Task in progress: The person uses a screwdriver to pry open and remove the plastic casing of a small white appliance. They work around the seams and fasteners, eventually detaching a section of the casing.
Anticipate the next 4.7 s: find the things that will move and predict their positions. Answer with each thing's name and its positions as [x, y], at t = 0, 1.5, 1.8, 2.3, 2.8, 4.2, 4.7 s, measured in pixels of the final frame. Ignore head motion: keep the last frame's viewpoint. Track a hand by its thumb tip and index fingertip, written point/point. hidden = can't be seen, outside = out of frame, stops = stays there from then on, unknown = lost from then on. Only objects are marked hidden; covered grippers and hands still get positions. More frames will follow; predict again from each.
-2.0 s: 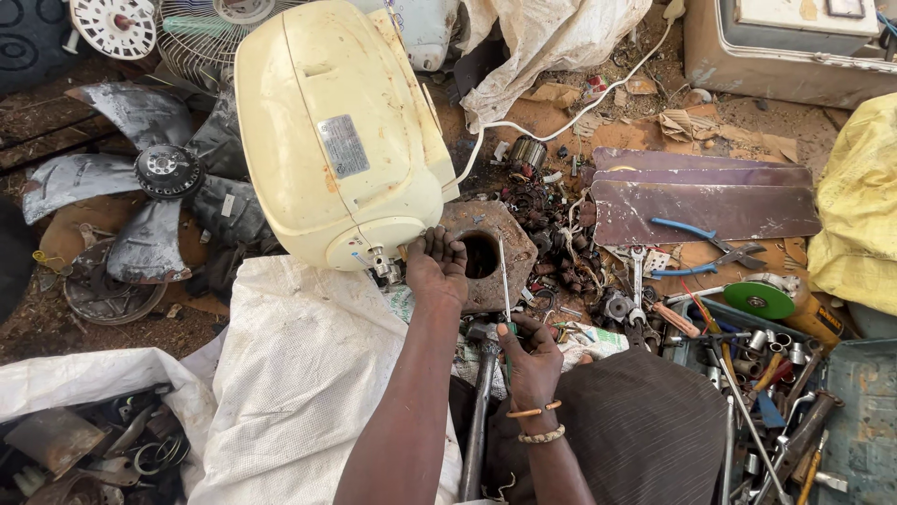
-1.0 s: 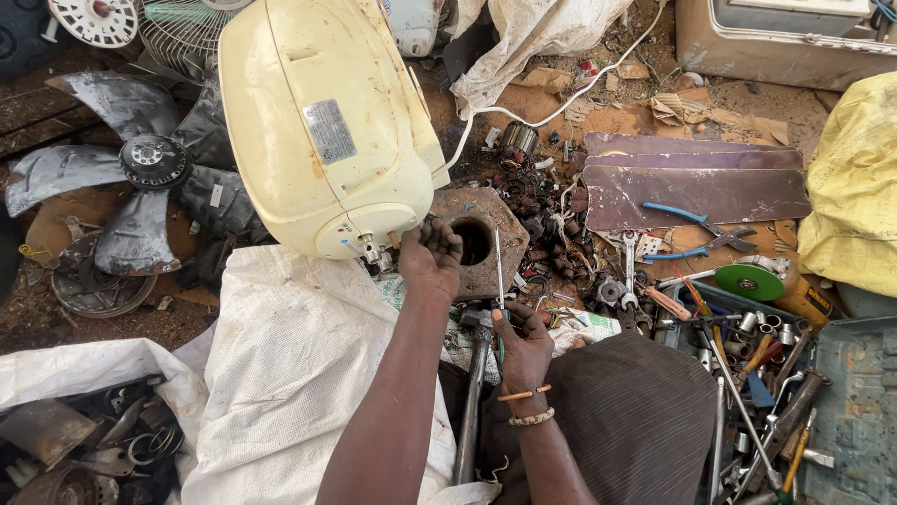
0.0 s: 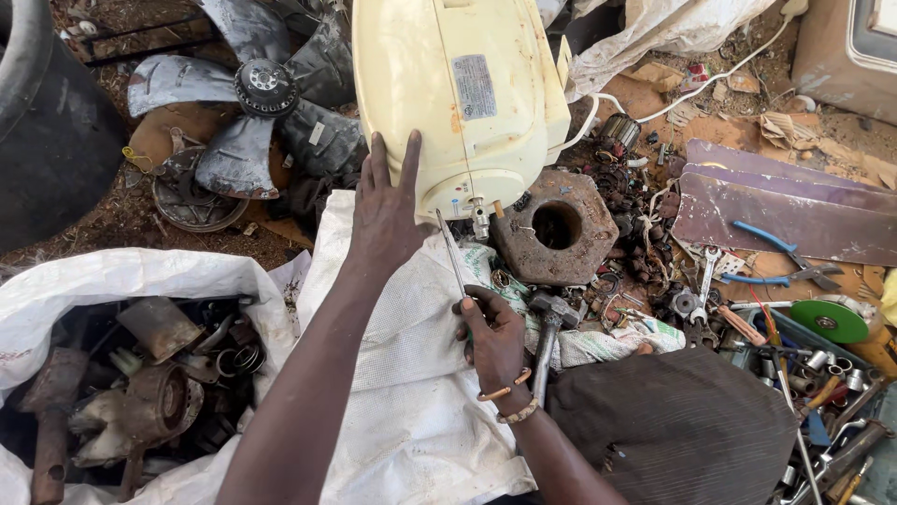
green-handled screwdriver: [461, 288] [516, 291] [510, 294] [505, 292] [521, 291] [479, 284] [484, 286]
left hand: [435, 238]/[411, 137] [401, 184]/[405, 190] [493, 177]/[472, 108] [485, 216]/[504, 132] [493, 194]/[498, 109] [481, 147]/[483, 95] [482, 150]/[485, 96]
right hand: [465, 303]/[464, 294] [515, 320]/[521, 304] [509, 319]/[514, 304] [507, 321]/[512, 305] [534, 315]/[533, 301] [482, 307]/[475, 311] [476, 314]/[471, 318]

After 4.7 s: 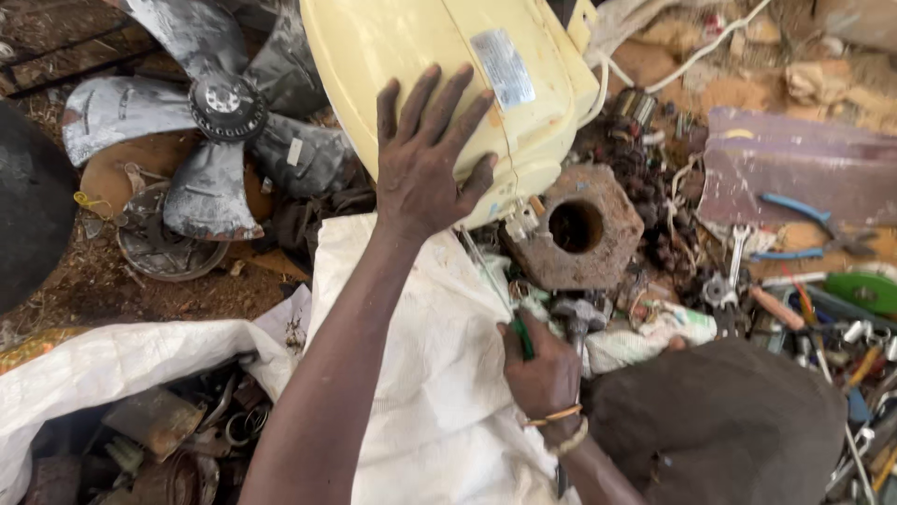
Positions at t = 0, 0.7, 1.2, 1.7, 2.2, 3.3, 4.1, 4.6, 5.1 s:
cream plastic water heater: [443, 91] [468, 71] [478, 68] [441, 58] [444, 61] [450, 49] stops
green-handled screwdriver: [505, 303] [570, 303] [620, 280] [594, 263] [595, 261] [594, 252] [594, 247] [590, 248] [598, 255]
left hand: [493, 159]/[492, 97] [582, 178]/[581, 181] [573, 93]/[561, 20] [557, 98]/[549, 30] [554, 89]/[547, 25] [550, 85]/[540, 22] [547, 76]/[538, 18] [515, 217]/[511, 211] [525, 180]/[516, 186]
right hand: [501, 337]/[494, 337] [589, 330]/[579, 313] [641, 297]/[621, 299] [619, 262]/[597, 280] [613, 270]/[599, 274] [615, 275]/[611, 261] [624, 271]/[623, 270] [628, 277]/[622, 279] [623, 289]/[631, 283]

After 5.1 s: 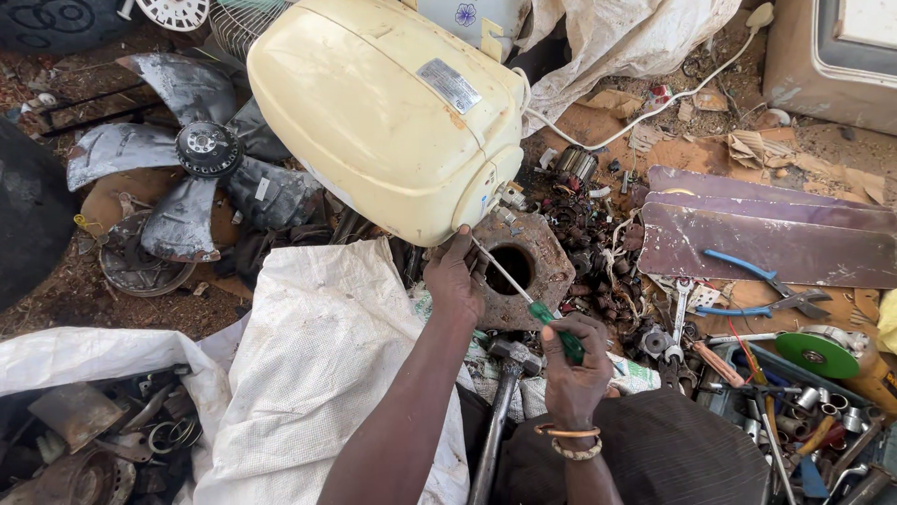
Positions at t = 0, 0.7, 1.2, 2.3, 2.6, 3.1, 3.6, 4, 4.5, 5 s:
green-handled screwdriver: [530, 299] [579, 281] [593, 188] [570, 151] [564, 144] [584, 161] [561, 172] [499, 151] [543, 182] [536, 170]
cream half-round cover plate with hole: [506, 164] [506, 164] [506, 164] [517, 170] [513, 168] [524, 178] [502, 192] [489, 197] stops
cream half-round cover plate with blue mark: [476, 201] [476, 201] [476, 201] [480, 200] [441, 229] stops
left hand: [464, 225]/[459, 231] [184, 384]/[166, 379] [464, 283]/[444, 240] [499, 271]/[458, 229] [522, 273]/[481, 222] [497, 213]/[500, 166] [470, 232]/[476, 189] [471, 173]/[454, 123] stops
right hand: [551, 333]/[560, 328] [588, 323]/[566, 314] [555, 204]/[555, 189] [543, 160]/[537, 156] [540, 160]/[534, 159] [551, 179]/[541, 182] [524, 195]/[513, 197] [495, 188]/[501, 199] [507, 199]/[514, 204] [505, 202]/[508, 207]

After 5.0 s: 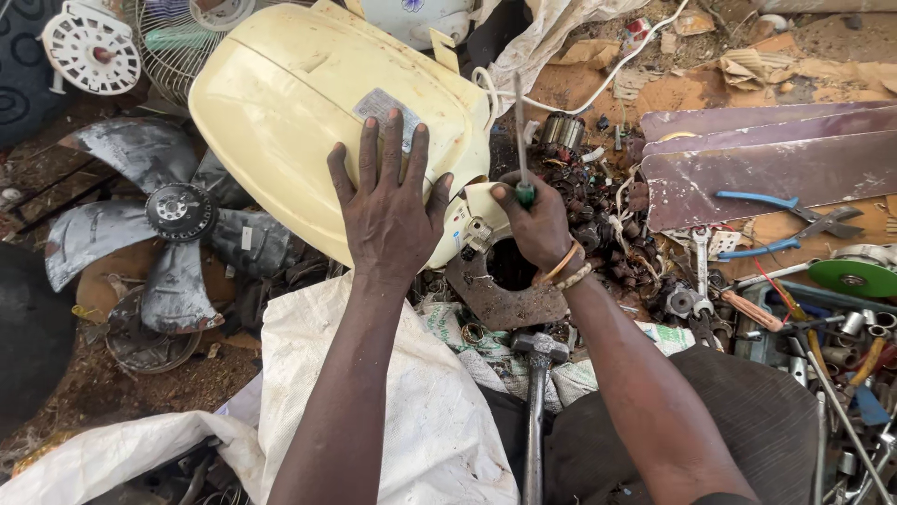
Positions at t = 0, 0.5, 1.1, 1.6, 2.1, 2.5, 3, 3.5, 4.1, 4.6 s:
cream plastic water heater: [341, 132] [340, 135] [340, 139] [341, 140] stops
green-handled screwdriver: [521, 151] [496, 174] [493, 172] [425, 237] [398, 241] [445, 231] [514, 206] [480, 187] [487, 234] [492, 263]
cream half-round cover plate with hole: [485, 202] [471, 221] [470, 220] [448, 227] [454, 216] [459, 206] stops
left hand: [447, 173]/[417, 125] [421, 192]/[401, 147] [413, 176]/[403, 135] [397, 166]/[397, 128] [395, 164]/[398, 128] [398, 162]/[399, 127] [401, 160]/[400, 126] [406, 157]/[403, 128] [404, 161]/[401, 128] [419, 158]/[412, 122]
right hand: [496, 193]/[501, 196] [481, 214]/[487, 200] [476, 207]/[474, 193] [466, 245]/[445, 209] [455, 243]/[446, 218] [479, 231]/[485, 208] [544, 236]/[545, 203] [531, 182]/[514, 164] [463, 230]/[471, 228] [471, 279]/[476, 244]

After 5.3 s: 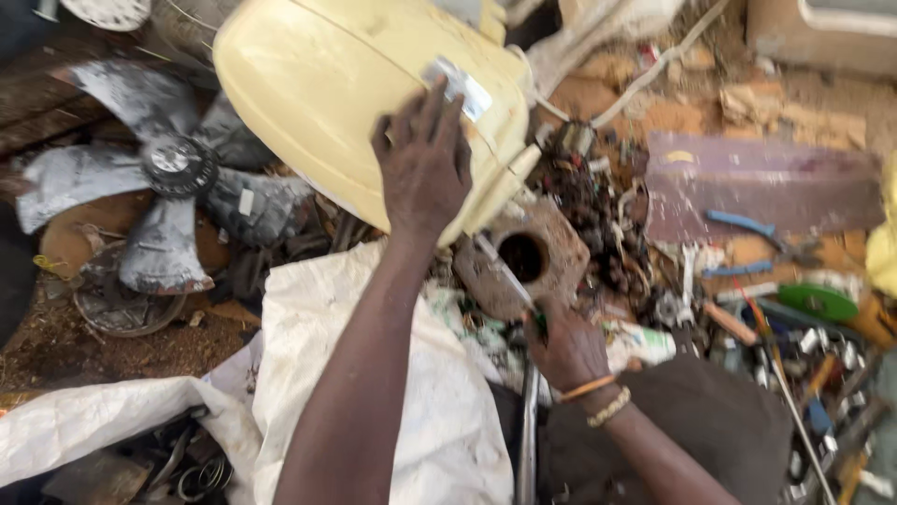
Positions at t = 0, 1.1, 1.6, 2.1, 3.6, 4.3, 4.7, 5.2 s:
cream plastic water heater: [373, 109] [385, 118] [390, 109] [426, 134] [426, 134] [404, 110] [403, 111] [398, 115]
green-handled screwdriver: [513, 283] hidden [611, 341] [607, 334] hidden [626, 379] [607, 372] [597, 375]
cream half-round cover plate with hole: [523, 166] [528, 261] [576, 342] [598, 342] hidden hidden hidden hidden
cream half-round cover plate with blue mark: [488, 205] [488, 205] [489, 249] [490, 282] hidden hidden hidden hidden
left hand: [459, 131]/[454, 96] [433, 143]/[435, 110] [479, 216]/[482, 181] [506, 307]/[520, 289] [473, 338]/[472, 314] [455, 209]/[455, 146] [444, 196]/[437, 121] [434, 215]/[416, 172]
right hand: [530, 312]/[543, 309] [489, 263]/[498, 281] [590, 334]/[579, 337] [591, 325]/[581, 328] outside [625, 367]/[613, 371] [599, 361]/[583, 365] [587, 368]/[574, 372]

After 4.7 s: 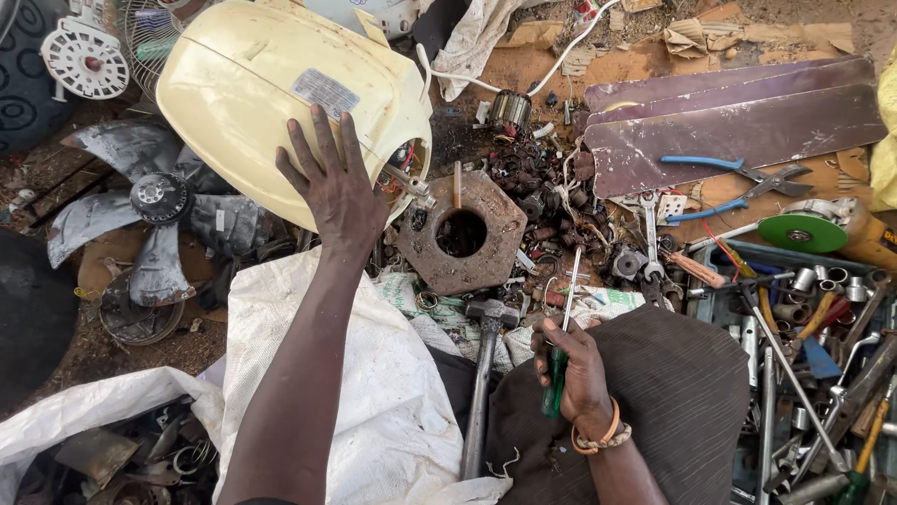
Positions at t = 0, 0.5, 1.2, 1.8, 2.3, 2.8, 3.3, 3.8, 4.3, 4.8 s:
cream plastic water heater: [294, 112] [281, 116] [295, 124] [304, 134] [248, 155] [183, 215] [209, 209] stops
green-handled screwdriver: [563, 334] [553, 338] [502, 315] [452, 247] [444, 292] [469, 296] [437, 262] [369, 224] [345, 211] [345, 213]
left hand: [378, 185]/[342, 116] [367, 204]/[324, 165] [310, 30]/outside [331, 2]/[322, 7] [215, 42]/[211, 37] [114, 193]/[117, 192] [220, 149]/[198, 113] [212, 193]/[191, 150] [210, 195]/[182, 153] [208, 195]/[180, 153]
right hand: [552, 323]/[542, 330] [539, 331]/[532, 338] [486, 308]/[474, 325] [449, 225]/[430, 244] [425, 276]/[421, 297] [460, 332]/[469, 289] [442, 286]/[455, 232] [366, 242]/[371, 181] [332, 224]/[334, 171] [328, 232]/[335, 177]

